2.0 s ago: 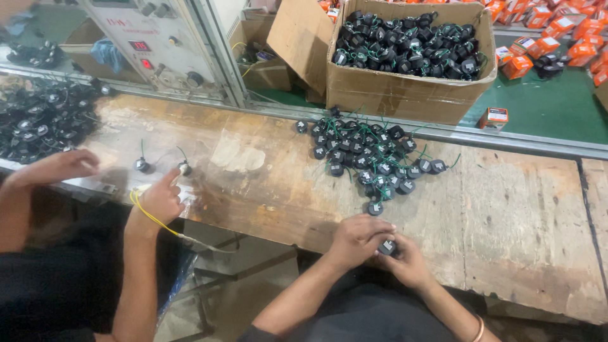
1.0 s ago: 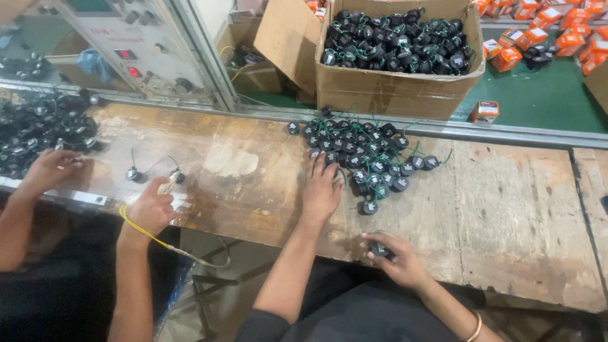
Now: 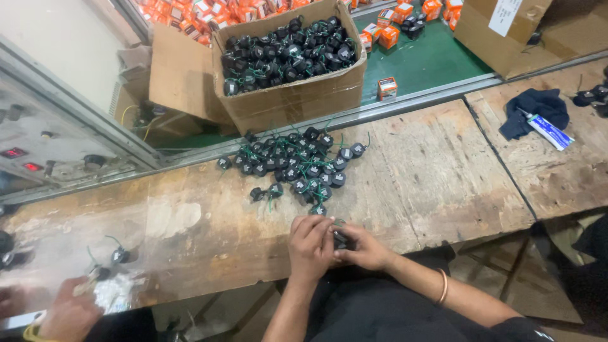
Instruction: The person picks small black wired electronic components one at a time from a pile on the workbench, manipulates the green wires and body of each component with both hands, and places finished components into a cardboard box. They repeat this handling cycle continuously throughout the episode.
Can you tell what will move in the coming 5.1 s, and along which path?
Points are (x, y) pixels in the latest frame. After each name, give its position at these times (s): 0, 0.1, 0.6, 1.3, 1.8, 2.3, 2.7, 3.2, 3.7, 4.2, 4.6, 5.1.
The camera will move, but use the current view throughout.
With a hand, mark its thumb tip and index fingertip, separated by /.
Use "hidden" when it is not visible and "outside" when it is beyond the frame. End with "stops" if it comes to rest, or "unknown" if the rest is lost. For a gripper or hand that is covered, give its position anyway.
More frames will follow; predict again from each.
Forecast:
black component with green wire: (341, 240) (341, 241) (355, 232) (359, 245) (370, 234) (365, 238) (378, 227) (382, 222) (380, 218) (379, 230) (377, 228) (379, 223)
black component with green wire: (292, 225) (298, 228) (333, 244) (349, 237) (360, 233) (354, 237) (361, 225) (370, 221) (369, 214) (366, 227) (362, 224) (366, 218)
black component with green wire: (257, 194) (257, 194) (257, 194) (249, 205) (289, 218) (336, 233) (349, 232) (354, 232) hidden hidden hidden hidden
black component with green wire: (275, 190) (275, 190) (275, 190) (275, 190) (275, 190) (275, 190) (296, 203) (323, 220) (353, 238) (347, 244) (346, 239) (349, 232)
left hand: (330, 229)/(333, 220) (330, 232)/(335, 223) (344, 237)/(334, 235) (258, 205)/(250, 200) (342, 227)/(349, 216) (346, 229)/(337, 229) (276, 182)/(262, 169) (295, 213)/(291, 209) (356, 223)/(347, 218) (348, 233)/(337, 230) (260, 179)/(252, 171) (277, 179)/(262, 162)
right hand: (335, 255)/(326, 229) (337, 258)/(328, 230) (336, 257)/(340, 235) (337, 256)/(349, 244) (348, 243)/(345, 230) (348, 243)/(341, 224) (357, 236)/(353, 221) (369, 232)/(358, 219) (369, 226)/(356, 212) (362, 241)/(353, 223) (360, 241)/(354, 224) (365, 233)/(357, 217)

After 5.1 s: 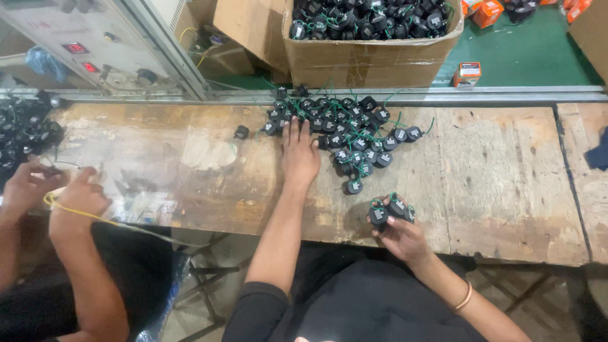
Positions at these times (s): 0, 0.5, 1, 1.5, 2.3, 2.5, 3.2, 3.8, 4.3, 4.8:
black component with green wire: (409, 215) (405, 213) (405, 217) (431, 162) hidden hidden hidden hidden hidden hidden
black component with green wire: (397, 206) (396, 200) (396, 207) (417, 151) hidden hidden hidden hidden hidden hidden
black component with green wire: (378, 215) (376, 199) (379, 200) (396, 142) hidden hidden hidden hidden hidden hidden
black component with green wire: (353, 186) (353, 186) (353, 186) (353, 186) (353, 186) (355, 190) (345, 206) (370, 234) (374, 228) (375, 227)
left hand: (316, 142)/(306, 121) (339, 191)/(336, 179) (370, 214)/(367, 209) (330, 191)/(327, 191) (351, 190)/(342, 169) (362, 199)/(352, 180) (355, 203)/(355, 199) (373, 227)/(361, 223) (279, 158)/(255, 140) (299, 110)/(285, 85)
right hand: (391, 220)/(387, 202) (390, 218)/(389, 197) (384, 222)/(388, 199) (397, 167)/(411, 141) (394, 55)/(403, 48) (379, 177)/(377, 169) (369, 231)/(373, 199) (362, 241)/(363, 226) (369, 233)/(362, 219) (367, 232)/(363, 222)

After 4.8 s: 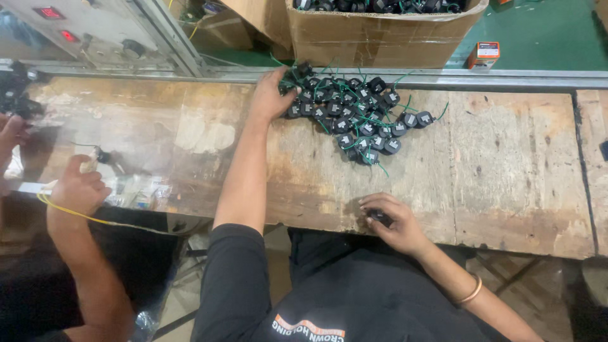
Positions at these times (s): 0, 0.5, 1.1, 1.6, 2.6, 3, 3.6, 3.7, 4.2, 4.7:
black component with green wire: (379, 217) (372, 220) (377, 207) (386, 203) (381, 208) (385, 218) (379, 215) (378, 214) (380, 213) (384, 211)
pile of black wired components: (351, 112) (363, 124) (365, 128) stops
black component with green wire: hidden hidden hidden hidden hidden (331, 172) (329, 176) (328, 176) (311, 178) (308, 166)
left hand: (300, 90)/(286, 61) (351, 145)/(338, 120) (291, 79)/(280, 67) (341, 105)/(332, 93) (332, 189)/(335, 177) (331, 185)/(328, 165) (328, 184)/(330, 168) (328, 185)/(329, 168) (321, 183)/(312, 170) (305, 189)/(303, 177)
right hand: (370, 219)/(366, 210) (360, 223)/(358, 211) (365, 208)/(366, 196) (373, 202)/(371, 195) (370, 209)/(367, 202) (374, 219)/(370, 213) (369, 218)/(364, 212) stops

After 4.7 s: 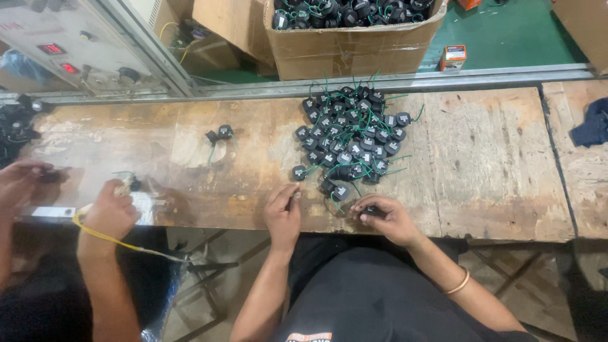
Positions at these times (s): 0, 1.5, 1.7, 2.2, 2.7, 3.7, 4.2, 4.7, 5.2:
black component with green wire: (373, 211) (376, 214) (377, 205) (380, 210) (383, 215) (376, 226) (409, 151) hidden hidden
black component with green wire: (298, 173) (286, 184) (306, 193) (363, 216) hidden hidden (395, 144) hidden hidden
black component with green wire: hidden hidden hidden hidden (310, 140) (360, 222) (380, 160) hidden hidden
left hand: (297, 196)/(294, 184) (294, 184)/(289, 171) (319, 202)/(318, 193) (354, 222)/(352, 215) (306, 149)/(307, 134) (362, 209)/(352, 211) (308, 177)/(294, 164) (311, 174)/(310, 167) (333, 192)/(332, 190)
right hand: (362, 218)/(358, 212) (363, 218)/(358, 207) (364, 224)/(366, 191) (355, 235)/(357, 216) (358, 226)/(368, 218) (357, 234)/(359, 215) (386, 162)/(377, 142) unknown

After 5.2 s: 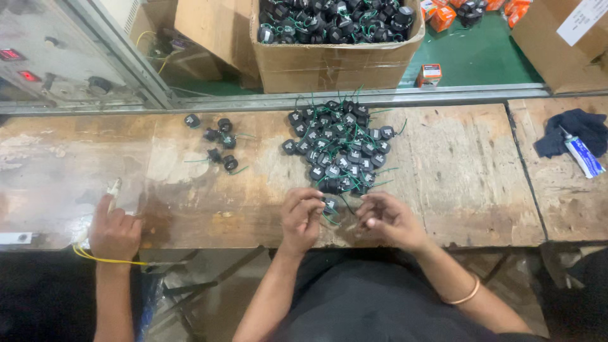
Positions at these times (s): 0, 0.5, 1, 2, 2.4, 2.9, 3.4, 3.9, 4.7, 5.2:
black component with green wire: hidden hidden (286, 199) (365, 229) (366, 240) (364, 225) (364, 225) (363, 227) (361, 231) (363, 234)
small bunch of black wired components: (216, 133) (216, 133) (216, 133) (216, 133) (216, 133) (217, 132) (284, 175) stops
black component with green wire: hidden hidden hidden hidden hidden hidden hidden (316, 234) (335, 226) (327, 223)
left hand: (322, 205)/(321, 204) (320, 207)/(322, 199) (289, 207)/(290, 193) (358, 232)/(359, 223) (364, 229)/(353, 223) (227, 125)/(202, 111) (265, 146)/(253, 130) (254, 193)/(233, 173) (326, 232)/(330, 212) (311, 224)/(322, 216)
right hand: (367, 224)/(361, 201) (344, 239)/(339, 216) (355, 230)/(351, 203) (357, 238)/(359, 218) (357, 240)/(370, 228) (349, 231)/(356, 203) (349, 229)/(352, 215) (339, 259)/(330, 254) (344, 233)/(343, 225) (348, 241)/(344, 231)

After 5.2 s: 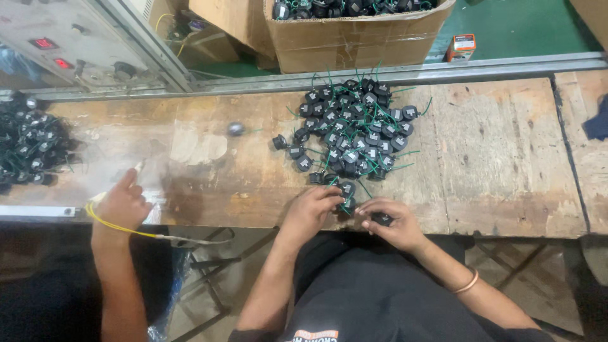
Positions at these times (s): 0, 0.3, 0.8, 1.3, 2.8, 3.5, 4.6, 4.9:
black component with green wire: (279, 142) (279, 142) (279, 142) (279, 142) (280, 157) (287, 173) stops
black component with green wire: (344, 206) (326, 187) (361, 217) (363, 225) hidden hidden hidden hidden
left hand: (328, 207)/(339, 199) (319, 181)/(324, 176) (359, 206)/(363, 203) (364, 219)/(354, 215) (290, 170)/(270, 148) (169, 237)/(136, 240) (218, 261)/(210, 257) (244, 228)/(212, 220)
right hand: (364, 225)/(361, 215) (351, 234)/(341, 215) (357, 232)/(357, 206) (356, 233)/(358, 214) (366, 222)/(359, 218) (363, 221)/(358, 218) stops

